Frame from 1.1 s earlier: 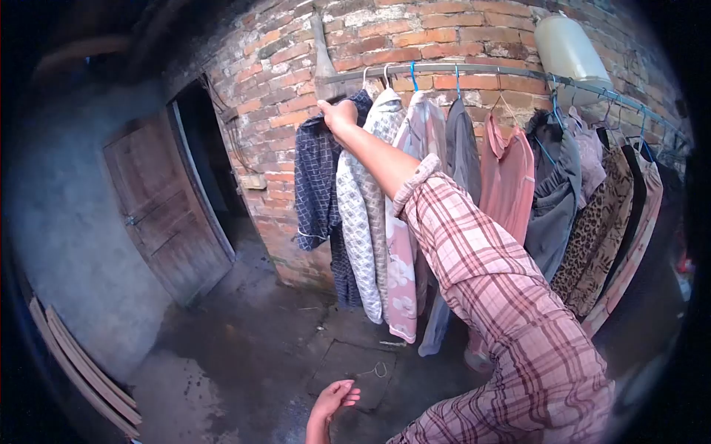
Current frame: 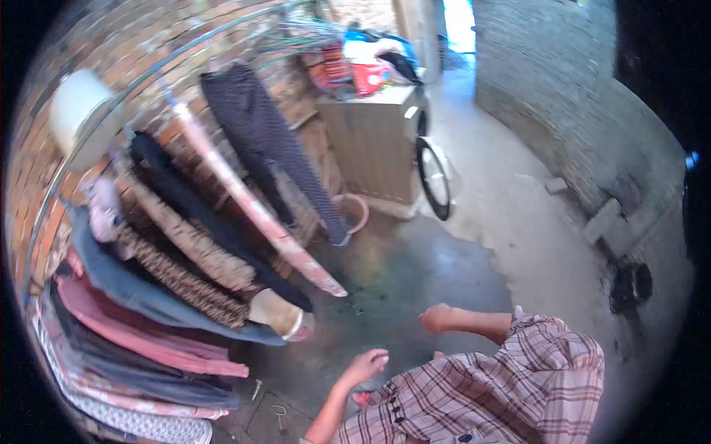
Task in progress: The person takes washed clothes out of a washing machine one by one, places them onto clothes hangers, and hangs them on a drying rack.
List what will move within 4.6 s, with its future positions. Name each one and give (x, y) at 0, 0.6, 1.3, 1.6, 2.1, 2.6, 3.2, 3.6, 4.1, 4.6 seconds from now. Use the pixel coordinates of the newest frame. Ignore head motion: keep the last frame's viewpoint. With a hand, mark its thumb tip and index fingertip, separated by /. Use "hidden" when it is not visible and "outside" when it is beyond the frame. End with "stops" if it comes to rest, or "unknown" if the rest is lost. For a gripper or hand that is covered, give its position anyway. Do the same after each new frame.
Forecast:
blue polo shirt with orange trim: hidden hidden hidden hidden hidden (397, 155) (435, 140) (454, 146) (444, 110) (428, 128)
left hand: (384, 362)/(385, 355) (461, 239)/(460, 241) (413, 103)/(410, 97) (410, 97)/(405, 95) (404, 101)/(401, 97) (395, 105)/(386, 100) (405, 100)/(400, 97) (404, 100)/(402, 98) (444, 126)/(434, 122) (419, 110)/(409, 117)
right hand: (427, 332)/(427, 326) (497, 313)/(497, 312) (483, 206)/(484, 207) (469, 177)/(470, 181) (422, 143)/(420, 144) (397, 159)/(394, 160) (443, 140)/(438, 144) (455, 145)/(449, 145) (445, 97)/(440, 95) (418, 115)/(416, 119)

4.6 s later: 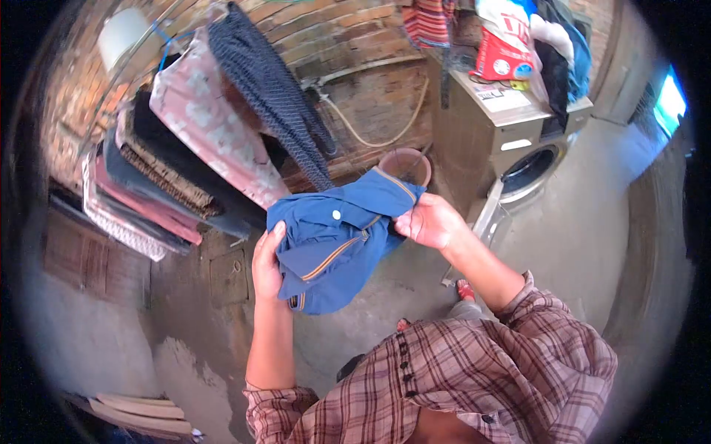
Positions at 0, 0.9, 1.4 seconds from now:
blue polo shirt with orange trim: (337, 239) (299, 268) (297, 285)
left hand: (278, 227)/(293, 213) (268, 262)/(282, 257) (274, 242)/(265, 221)
right hand: (416, 187)/(395, 194) (309, 175)/(317, 179) (225, 251)/(200, 223)

